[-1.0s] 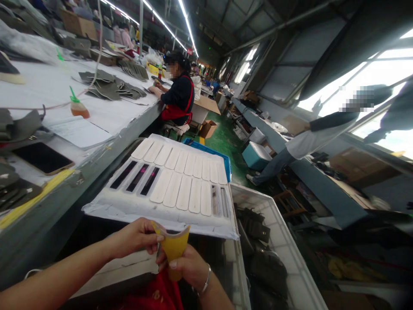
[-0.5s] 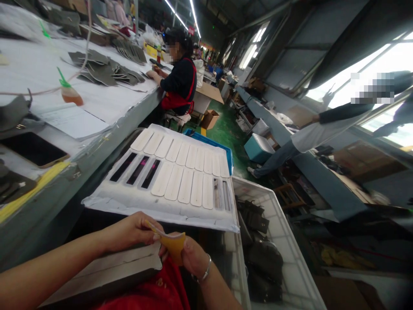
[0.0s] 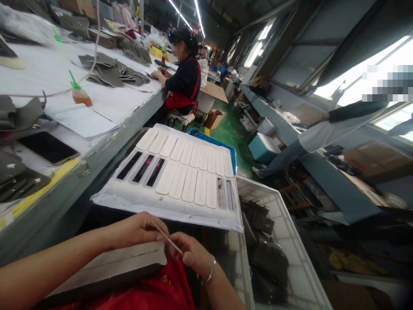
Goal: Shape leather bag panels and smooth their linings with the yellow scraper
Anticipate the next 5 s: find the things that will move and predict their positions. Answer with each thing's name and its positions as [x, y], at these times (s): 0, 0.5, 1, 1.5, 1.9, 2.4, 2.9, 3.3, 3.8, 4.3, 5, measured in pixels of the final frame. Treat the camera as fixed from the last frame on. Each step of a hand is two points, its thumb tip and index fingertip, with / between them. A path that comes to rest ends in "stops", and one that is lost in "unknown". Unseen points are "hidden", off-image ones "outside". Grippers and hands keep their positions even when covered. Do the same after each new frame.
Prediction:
yellow scraper: [171, 242] [180, 240] [169, 235] [166, 237] [166, 238] [167, 239] [167, 252] [194, 255] [186, 283] [174, 272] [166, 268]
olive leather bag with white lining: [113, 269] [123, 232] [116, 230] [111, 233] [110, 242] [118, 247] [127, 263] [130, 273] [122, 291] [107, 285] [91, 266]
left hand: [164, 236]/[167, 240] [168, 217]/[170, 242] [159, 210]/[166, 242] [155, 220]/[153, 239] [152, 227]/[149, 242] [155, 231]/[150, 246] [158, 236]/[161, 231] [167, 233]/[164, 242] [157, 264]/[162, 233] [150, 267]/[165, 232] [145, 261]/[161, 233]
right hand: [189, 257]/[167, 242] [184, 221]/[182, 240] [164, 218]/[173, 229] [159, 218]/[168, 228] [158, 222]/[168, 231] [155, 223]/[165, 230] [161, 231]/[167, 238] [190, 233]/[196, 252] [187, 283]/[178, 276] [169, 268]/[171, 265] [161, 263]/[164, 262]

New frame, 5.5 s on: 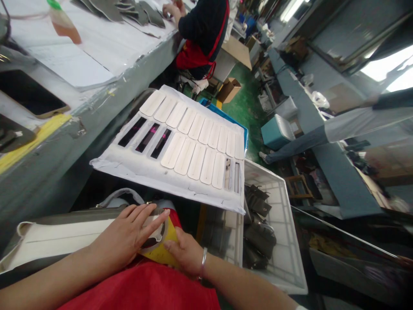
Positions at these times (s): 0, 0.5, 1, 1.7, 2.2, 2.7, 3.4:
yellow scraper: [165, 246] [166, 241] [167, 234] [191, 230] [203, 215] hidden hidden
olive leather bag with white lining: [84, 241] [87, 234] [80, 237] [82, 245] [82, 244] [76, 241] [76, 238]
left hand: [143, 235]/[167, 214] [150, 229]/[164, 208] [145, 225]/[164, 207] [154, 252]/[162, 216] [153, 252]/[163, 216] [157, 250]/[165, 216] [157, 253]/[164, 216]
right hand: [164, 243]/[165, 239] [164, 243]/[165, 238] [160, 235]/[162, 233] [181, 225]/[177, 219] [191, 208]/[187, 206] unknown

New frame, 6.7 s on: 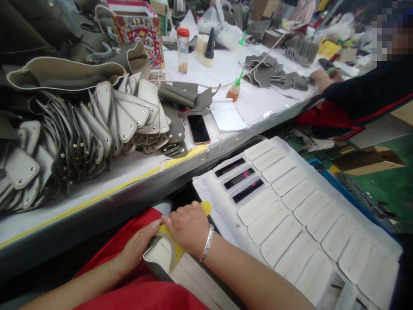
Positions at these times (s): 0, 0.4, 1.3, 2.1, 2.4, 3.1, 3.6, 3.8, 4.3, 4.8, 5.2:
yellow scraper: [176, 245] [181, 265] outside outside outside [97, 291] [105, 280] [114, 271] [125, 256] [125, 241] [131, 237]
olive leather bag with white lining: [184, 274] [189, 298] [181, 288] [185, 291] [186, 278] [182, 283] [178, 287] [180, 284] [181, 265] [185, 260] [190, 259]
left hand: [156, 229]/[162, 223] [170, 233]/[180, 225] [150, 233]/[168, 223] [153, 241]/[171, 229] [157, 237]/[174, 224] unknown
right hand: [163, 219]/[175, 223] [177, 234]/[186, 236] outside outside outside [111, 275]/[112, 268] [119, 270]/[118, 262] [127, 265]/[123, 257] [136, 252]/[125, 251] [139, 235]/[128, 235] [146, 231]/[129, 235]

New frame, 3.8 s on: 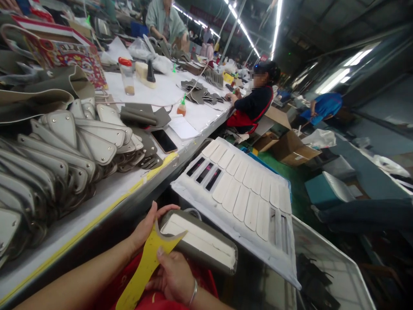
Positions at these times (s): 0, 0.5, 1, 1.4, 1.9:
yellow scraper: [148, 263] [151, 250] [144, 242] [148, 237] [154, 239]
olive leather bag with white lining: [199, 242] [195, 233] [196, 230] [198, 228] [201, 230]
left hand: [157, 201]/[177, 207] [158, 193]/[176, 201] [159, 189]/[177, 199] [167, 187]/[177, 199] [178, 193]/[178, 200]
right hand: [160, 248]/[147, 255] [161, 239]/[146, 251] [157, 229]/[142, 241] [160, 224]/[143, 240] [165, 224]/[147, 235]

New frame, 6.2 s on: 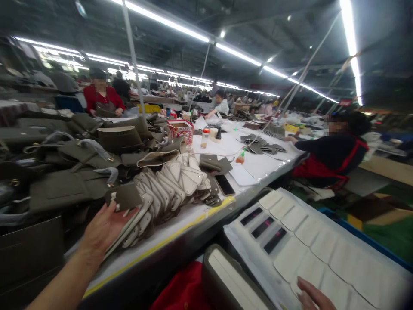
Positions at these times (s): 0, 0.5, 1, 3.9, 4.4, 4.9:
olive leather bag with white lining: [232, 282] [246, 292] [221, 248] [245, 237] [245, 237] [256, 258]
olive leather base panel with studs: [126, 198] [123, 169] [133, 145] [244, 286] [241, 285] [248, 303]
left hand: [116, 199]/[118, 197] [108, 171]/[116, 166] [118, 145]/[123, 140] [215, 249]/[205, 253] [214, 247]/[204, 250] unknown

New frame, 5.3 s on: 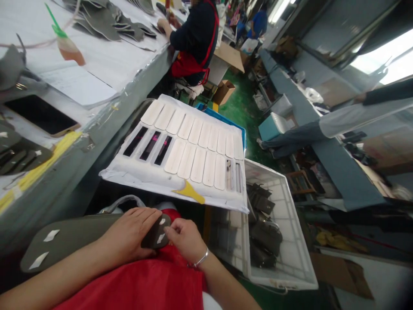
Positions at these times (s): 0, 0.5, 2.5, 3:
olive leather bag with white lining: [97, 217] [103, 214] [77, 217] hidden
left hand: [149, 247]/[162, 216] [150, 243]/[161, 217] [18, 234]/[1, 254] [10, 238]/[15, 232]

